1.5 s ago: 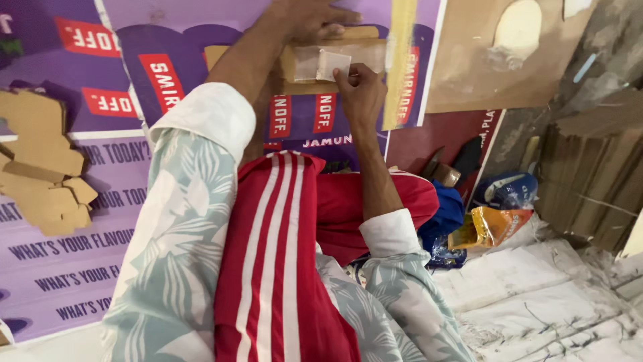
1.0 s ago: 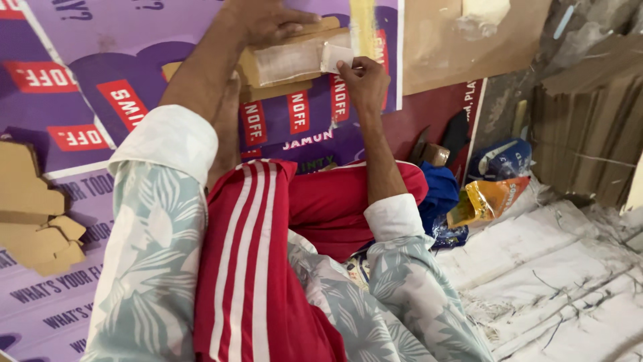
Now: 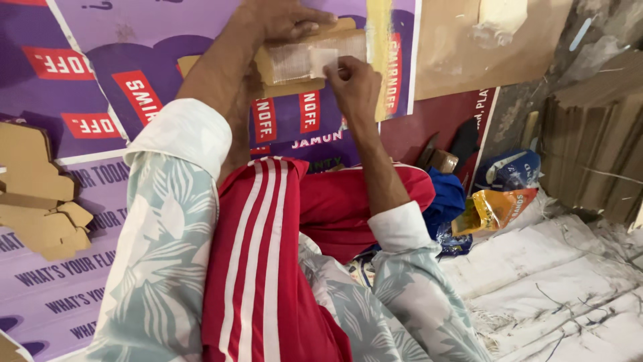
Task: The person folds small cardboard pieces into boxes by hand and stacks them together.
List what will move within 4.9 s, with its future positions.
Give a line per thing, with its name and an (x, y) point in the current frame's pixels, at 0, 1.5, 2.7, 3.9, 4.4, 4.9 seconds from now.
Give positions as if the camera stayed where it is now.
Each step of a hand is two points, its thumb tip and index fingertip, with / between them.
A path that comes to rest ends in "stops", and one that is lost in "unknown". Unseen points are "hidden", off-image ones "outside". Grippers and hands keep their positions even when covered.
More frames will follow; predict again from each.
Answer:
small white glue spreader card: (323, 61) (437, 83) stops
right hand: (328, 64)/(339, 61) (380, 107)/(380, 96) (365, 102)/(365, 56) (381, 90)/(369, 46) (378, 89)/(358, 47) (369, 78)/(359, 31)

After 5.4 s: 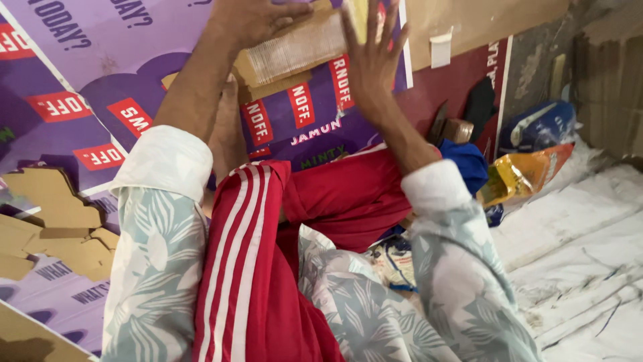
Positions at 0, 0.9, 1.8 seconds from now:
right hand: (360, 54)/(343, 9) (356, 61)/(327, 19) (323, 78)/(290, 37)

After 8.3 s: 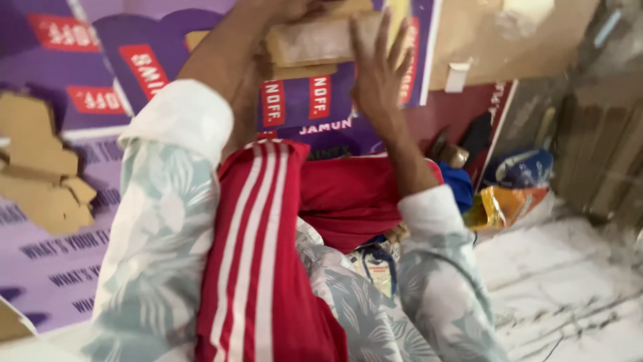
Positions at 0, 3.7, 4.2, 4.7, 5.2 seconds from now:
fanned stack of flat cardboard box blanks: (321, 42) (321, 42) (328, 41) (325, 17) outside
right hand: (372, 73)/(353, 20) (367, 88)/(369, 75) (356, 62)/(374, 45) (346, 32)/(371, 15) (367, 2)/outside

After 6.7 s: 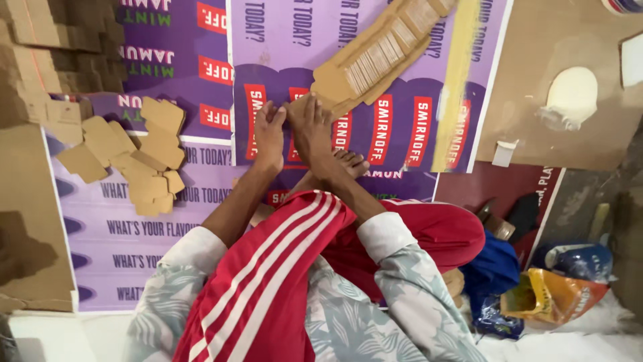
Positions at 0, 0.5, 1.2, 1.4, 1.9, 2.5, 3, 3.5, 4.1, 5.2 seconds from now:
bundle of folded cardboard boxes: hidden (265, 132) (276, 133) (254, 143) (263, 137) (271, 139) (273, 140) (273, 140) (268, 137) (274, 136)
left hand: (281, 109)/(272, 101) (262, 107)/(274, 110) (279, 120)/(282, 119) (260, 126)/(257, 129) (272, 122)/(271, 124) (281, 122)/(272, 125) (283, 123)/(276, 124) (282, 126)/(283, 123) (275, 122)/(275, 123) (279, 117)/(277, 119)
right hand: (298, 122)/(286, 97) (272, 130)/(271, 121) (280, 118)/(279, 110) (284, 138)/(272, 116) (289, 127)/(300, 79) (307, 116)/(304, 82) (301, 113)/(303, 92) (285, 118)/(292, 98) (287, 125)/(286, 99) (315, 114)/(312, 80)

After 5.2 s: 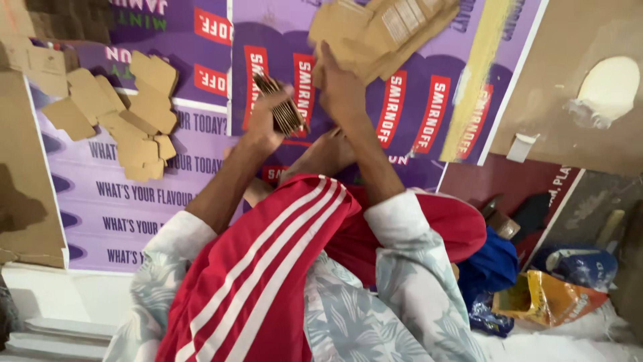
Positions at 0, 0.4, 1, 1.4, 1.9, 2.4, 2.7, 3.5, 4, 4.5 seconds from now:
bundle of folded cardboard boxes: (280, 107) (274, 102) (281, 106) (267, 109) (250, 114) (293, 94) (300, 95) (294, 95) (292, 97) (301, 98)
left hand: (288, 85)/(284, 86) (287, 93)/(280, 89) (289, 97)/(284, 96) (281, 102)/(278, 95) (261, 106)/(255, 104) (309, 86)/(303, 80) (311, 89)/(303, 86) (304, 87)/(306, 84) (301, 89)/(299, 87) (310, 88)/(305, 84)
right hand: (327, 85)/(328, 45) (307, 94)/(318, 50) (336, 76)/(328, 32) (292, 90)/(288, 81) (301, 129)/(294, 97) (308, 104)/(308, 94) (342, 83)/(354, 53) (323, 81)/(356, 35) (332, 80)/(359, 35) (333, 65)/(339, 50)

